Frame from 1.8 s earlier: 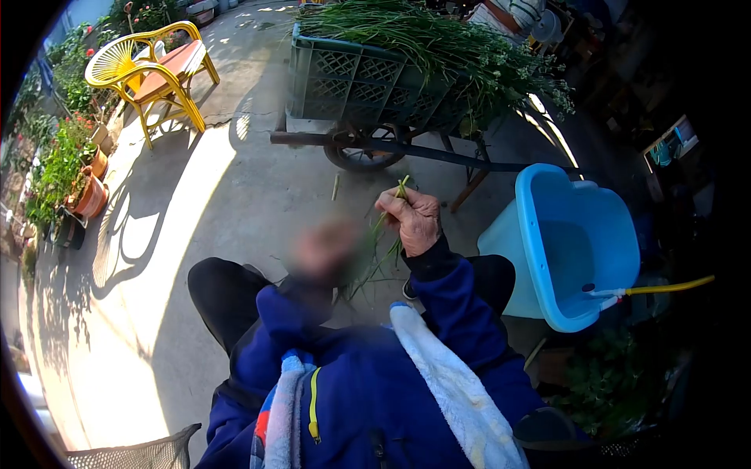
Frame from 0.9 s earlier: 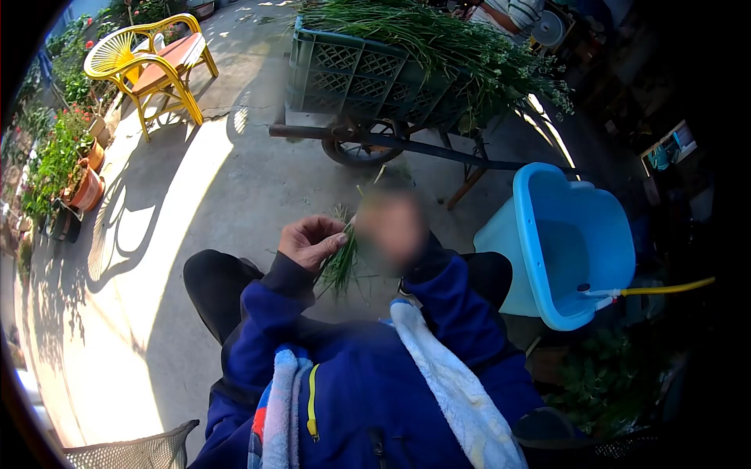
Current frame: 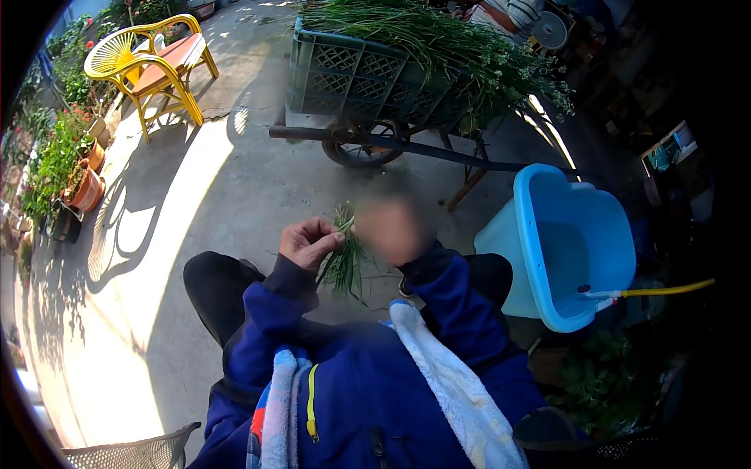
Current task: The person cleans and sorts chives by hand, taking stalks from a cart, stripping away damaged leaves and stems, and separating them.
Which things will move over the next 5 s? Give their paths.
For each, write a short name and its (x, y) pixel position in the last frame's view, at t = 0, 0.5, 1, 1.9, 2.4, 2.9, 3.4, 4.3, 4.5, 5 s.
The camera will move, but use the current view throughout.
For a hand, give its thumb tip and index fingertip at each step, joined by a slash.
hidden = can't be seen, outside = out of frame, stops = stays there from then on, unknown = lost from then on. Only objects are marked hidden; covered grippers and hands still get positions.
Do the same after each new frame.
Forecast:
bunch of trimmed chives: hidden (476, 172) hidden hidden (466, 180) (402, 221) (402, 227) (461, 205) (468, 195) (442, 201)
single pale-stemmed chive: (349, 225) (365, 204) (380, 184) (363, 190) (363, 206) (362, 222) (355, 221) (402, 201) (447, 171) (416, 182)
left hand: (338, 237)/(338, 238) (315, 240)/(318, 237) (342, 236)/(352, 238) (346, 242)/(347, 243) (331, 248)/(339, 248) (350, 245)/(352, 242) (343, 243)/(334, 241) (312, 246)/(314, 253) (307, 240)/(304, 245) (384, 262)/(374, 225)
right hand: (361, 229)/(364, 232) (464, 169)/(467, 172) (370, 236)/(370, 214) (355, 242)/(351, 239) (453, 171)/(450, 174) (381, 226)/(382, 224) (392, 215)/(393, 209) (501, 157)/(492, 160) (513, 156)/(501, 159) (482, 156)/(471, 162)

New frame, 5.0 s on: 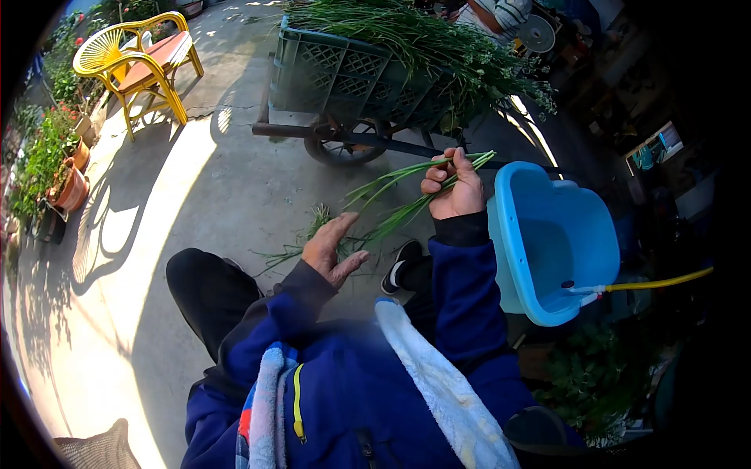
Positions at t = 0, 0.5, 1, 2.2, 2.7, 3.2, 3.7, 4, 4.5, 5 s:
bunch of trimmed chives: (422, 193) (405, 205) (426, 195) (426, 184) (427, 170) (421, 168) (435, 179) (457, 185) (425, 211) hidden
left hand: (365, 254)/(355, 218) (352, 237)/(349, 257) (260, 221)/(268, 239) (322, 233)/(320, 216) (382, 247)/(397, 245) (378, 247)/(401, 246) (336, 226)/(338, 248) (341, 252)/(330, 230) (341, 259)/(338, 273) (319, 262)/(320, 259)
right hand: (462, 150)/(451, 156) (454, 157)/(442, 168) (485, 159)/(473, 176) (483, 135)/(471, 149) (477, 128)/(467, 138) (466, 125)/(457, 139) (492, 143)/(484, 158) (512, 144)/(505, 155) (476, 161)/(469, 182) (360, 222)/(363, 228)

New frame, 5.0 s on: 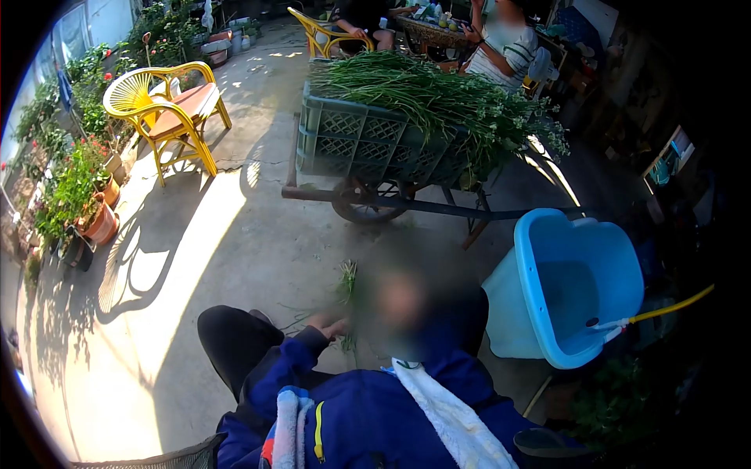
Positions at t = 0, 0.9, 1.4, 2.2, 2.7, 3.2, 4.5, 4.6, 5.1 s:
bunch of trimmed chives: hidden hidden hidden (314, 181) (298, 173) (287, 169) (312, 187) stops
left hand: (346, 320)/(347, 317) (331, 316)/(340, 315) (320, 305)/(327, 303) (313, 265)/(314, 266) (321, 283)/(313, 279) (321, 283)/(312, 280) (290, 271)/(283, 262) (292, 273)/(286, 263) (310, 281)/(305, 270)
right hand: (384, 286)/(386, 292) (332, 329)/(332, 325) (345, 333)/(347, 333) (317, 194)/(323, 196) (299, 181)/(307, 182) (297, 179)/(305, 173) (356, 290)/(365, 292) (351, 285)/(362, 287) (351, 293)/(360, 292)

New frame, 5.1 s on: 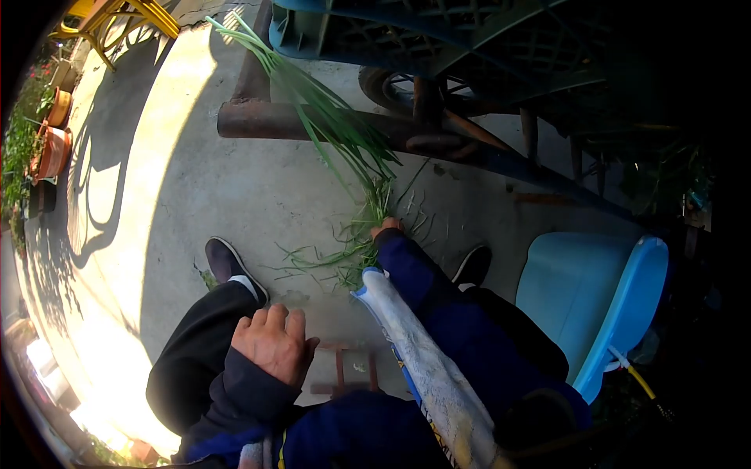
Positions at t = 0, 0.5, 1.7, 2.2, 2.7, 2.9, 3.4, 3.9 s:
loose bundle of chive scraps: (364, 234) (402, 265) (427, 433) (375, 375) outside stops
few green chive stalks: hidden hidden hidden (477, 352) (486, 362) (438, 348) (443, 315) hidden
left hand: (308, 345)/(297, 319) (347, 345)/(328, 309) (417, 333)/(429, 316) (374, 285)/(370, 280) (425, 342)/(430, 312) (426, 355)/(433, 344) (411, 351)/(411, 344) (405, 339)/(405, 336)
right hand: (371, 232)/(385, 229) (396, 262)/(410, 265) (441, 295)/(438, 268) (538, 293)/(543, 266) (518, 336)/(509, 331) (459, 328)/(452, 330) (436, 325)/(434, 322) (435, 323)/(430, 320)

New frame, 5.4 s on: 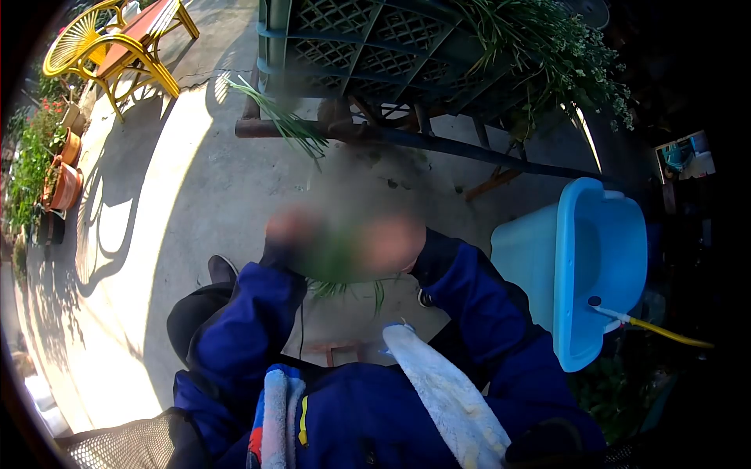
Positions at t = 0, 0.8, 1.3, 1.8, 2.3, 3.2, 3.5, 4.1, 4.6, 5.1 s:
long thin chive stem: hidden hidden hidden hidden hidden hidden hidden (317, 236) (216, 252) (204, 259)
few green chive stalks: (378, 276) (361, 213) (356, 204) (361, 204) (365, 208) (427, 187) (470, 157) (341, 252) (249, 206) (260, 120)
left hand: (308, 220)/(313, 220) (357, 234)/(363, 235) (336, 233)/(339, 227) (366, 239)/(372, 236) (339, 236)/(344, 228) (333, 239)/(339, 233) (312, 221)/(311, 215) (339, 250)/(343, 251) (223, 235)/(245, 233) (180, 222)/(208, 219)
right hand: (356, 239)/(337, 231) (361, 219)/(360, 228) (455, 167)/(458, 175) (363, 222)/(360, 220) (451, 146)/(452, 163) (497, 139)/(497, 148) (513, 139)/(510, 149) (333, 222)/(337, 222) (288, 240)/(287, 237) (264, 107)/(270, 95)

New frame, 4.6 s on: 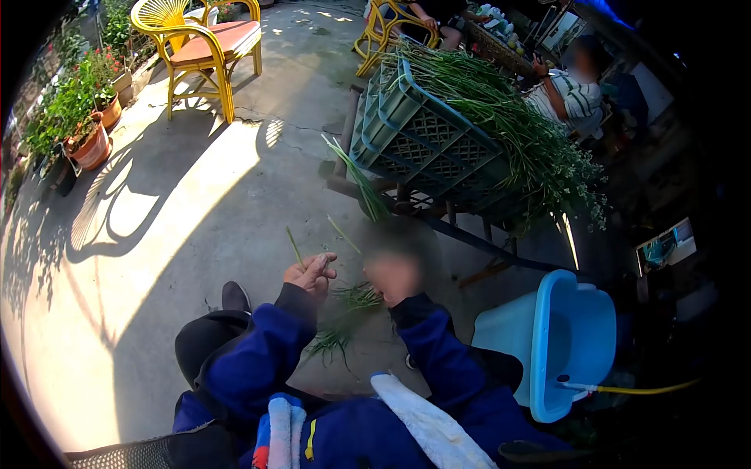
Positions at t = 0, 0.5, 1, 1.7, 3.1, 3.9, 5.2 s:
long thin chive stem: (305, 267) (292, 270) (285, 264) (282, 291) (281, 289) (282, 287) (301, 271)
few green chive stalks: (350, 240) (363, 182) hidden hidden hidden hidden hidden
left hand: (321, 255)/(333, 259) (284, 232)/(308, 239) (235, 219)/(257, 215) (218, 263)/(241, 259) (278, 277)/(281, 276) (292, 286)/(294, 292) (329, 306)/(332, 303)
right hand: (374, 271)/(373, 269) (371, 174)/(375, 167) (421, 341)/(414, 342) (492, 376)/(490, 372) (389, 371)/(387, 367) (386, 380)/(385, 374) (383, 329)/(381, 325)

